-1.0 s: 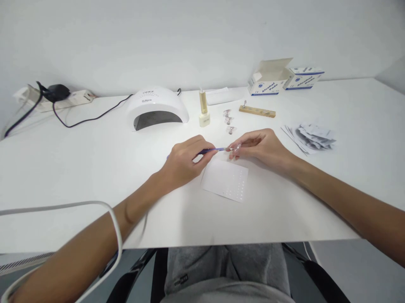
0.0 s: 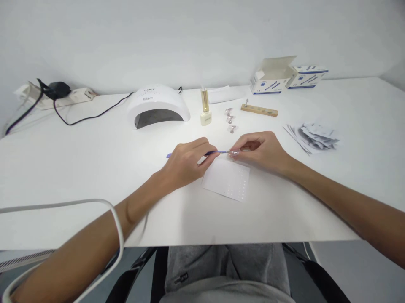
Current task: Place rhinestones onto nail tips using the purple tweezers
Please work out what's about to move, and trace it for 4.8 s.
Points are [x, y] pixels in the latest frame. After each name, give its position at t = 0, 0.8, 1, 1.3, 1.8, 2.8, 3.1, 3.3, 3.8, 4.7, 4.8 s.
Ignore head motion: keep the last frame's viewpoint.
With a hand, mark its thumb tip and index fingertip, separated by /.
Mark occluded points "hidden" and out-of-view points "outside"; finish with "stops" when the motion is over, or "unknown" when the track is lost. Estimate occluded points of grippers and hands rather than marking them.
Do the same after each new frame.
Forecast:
purple tweezers: [201, 154] [198, 154] [198, 154] [198, 153] [197, 139] [203, 147] [204, 145] stops
left hand: [217, 152]/[216, 155] [217, 153]/[212, 157] [217, 153]/[212, 156] [216, 152]/[211, 156] [210, 135]/[206, 137] [212, 132]/[212, 148] [211, 133]/[210, 147] [209, 132]/[209, 146] [206, 127]/[206, 143] [210, 128]/[206, 143] [209, 128]/[206, 143]

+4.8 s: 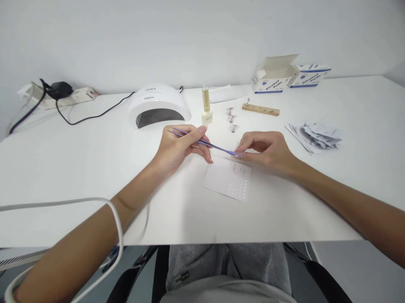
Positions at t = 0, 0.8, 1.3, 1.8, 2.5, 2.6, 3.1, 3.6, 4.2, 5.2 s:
purple tweezers: [203, 142] [200, 142] [201, 143] [202, 143] [196, 140] [196, 140] [197, 140] [197, 133] [192, 137] [194, 155]
white rhinestone sticker sheet: [228, 178] [228, 178] [228, 178] [228, 178] [228, 178] [228, 178] [228, 178] [228, 178] [220, 176] [221, 168]
nail tip on small metal stand: [239, 154] [237, 154] [237, 154] [236, 155] [240, 144] stops
left hand: [211, 127]/[207, 142] [210, 127]/[206, 143] [212, 129]/[208, 144] [212, 129]/[210, 145] [205, 125]/[203, 141] [205, 126]/[203, 141] [206, 127]/[203, 142] [207, 130]/[204, 134] [205, 132]/[208, 123] [209, 156]/[208, 161]
right hand: [236, 157]/[239, 156] [233, 156]/[240, 158] [232, 157]/[240, 158] [232, 159]/[239, 159] [241, 144]/[240, 145] [241, 144]/[240, 145] [237, 151]/[241, 147] [251, 154]/[261, 159] [230, 177]/[239, 171] [229, 160]/[230, 164]

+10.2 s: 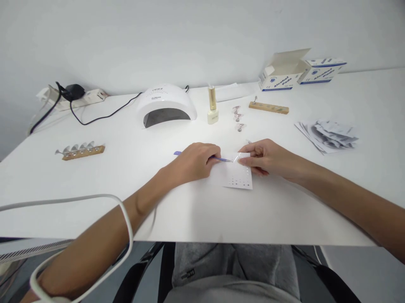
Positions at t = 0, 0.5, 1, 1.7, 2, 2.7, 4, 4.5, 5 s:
purple tweezers: [203, 157] [201, 149] [200, 144] [201, 145] [203, 151] [204, 150] [202, 155] stops
white rhinestone sticker sheet: [231, 171] [226, 165] [222, 166] [223, 168] [226, 179] [232, 150] [235, 141] stops
left hand: [217, 158]/[217, 164] [216, 147]/[216, 152] [223, 144]/[209, 150] [225, 145]/[209, 151] [228, 154]/[206, 159] [218, 144]/[218, 145] [221, 152]/[217, 156] stops
right hand: [237, 163]/[238, 166] [235, 161]/[240, 163] [235, 163]/[236, 163] [234, 162]/[242, 169] [234, 176]/[258, 180] [234, 157]/[236, 159] [235, 151]/[236, 159] stops

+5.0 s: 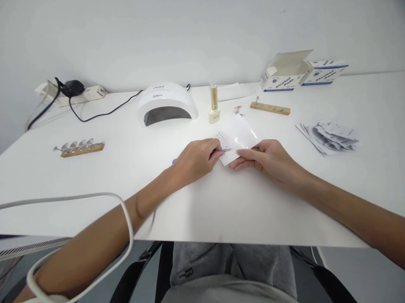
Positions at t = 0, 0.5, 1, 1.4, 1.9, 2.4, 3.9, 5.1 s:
purple tweezers: [202, 155] [203, 155] [202, 155] [202, 156] [203, 156] [203, 155] [205, 156] [199, 145]
white rhinestone sticker sheet: [236, 141] [237, 141] [236, 141] [236, 141] [237, 140] [236, 140] [235, 140] [221, 162]
left hand: [222, 151]/[218, 156] [222, 151]/[219, 156] [222, 152]/[218, 156] [222, 151]/[218, 156] [221, 151]/[218, 156] [222, 151]/[218, 156] [222, 151]/[220, 155] [217, 138]/[217, 142]
right hand: [236, 150]/[238, 158] [236, 151]/[238, 159] [236, 150]/[238, 158] [236, 150]/[237, 158] [237, 150]/[238, 157] [237, 149]/[241, 156] [237, 150]/[241, 155] [237, 165]/[250, 180]

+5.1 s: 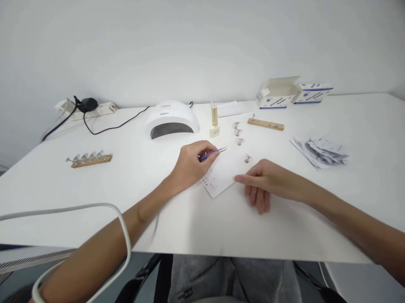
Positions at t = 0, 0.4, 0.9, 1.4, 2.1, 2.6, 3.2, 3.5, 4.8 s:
purple tweezers: [201, 158] [202, 158] [204, 160] [208, 165] [209, 167] [209, 168] [208, 167] [207, 167] [189, 141]
nail tip on small metal stand: [248, 159] [248, 159] [248, 158] [242, 167] [241, 170] [241, 170] [241, 171] [241, 171] [218, 161]
left hand: [218, 152]/[218, 156] [217, 154]/[218, 157] [220, 157]/[221, 160] [226, 166]/[223, 168] [228, 170]/[225, 171] [228, 169]/[225, 171] [227, 168]/[224, 171] [227, 168]/[223, 171] [190, 127]/[195, 130]
right hand: [236, 177]/[249, 192] [254, 161]/[254, 155] [245, 163]/[247, 160] [240, 170]/[239, 168] [238, 173]/[239, 170] [239, 172]/[239, 170] [239, 172]/[240, 171] [239, 173]/[240, 171] [220, 165]/[225, 167]

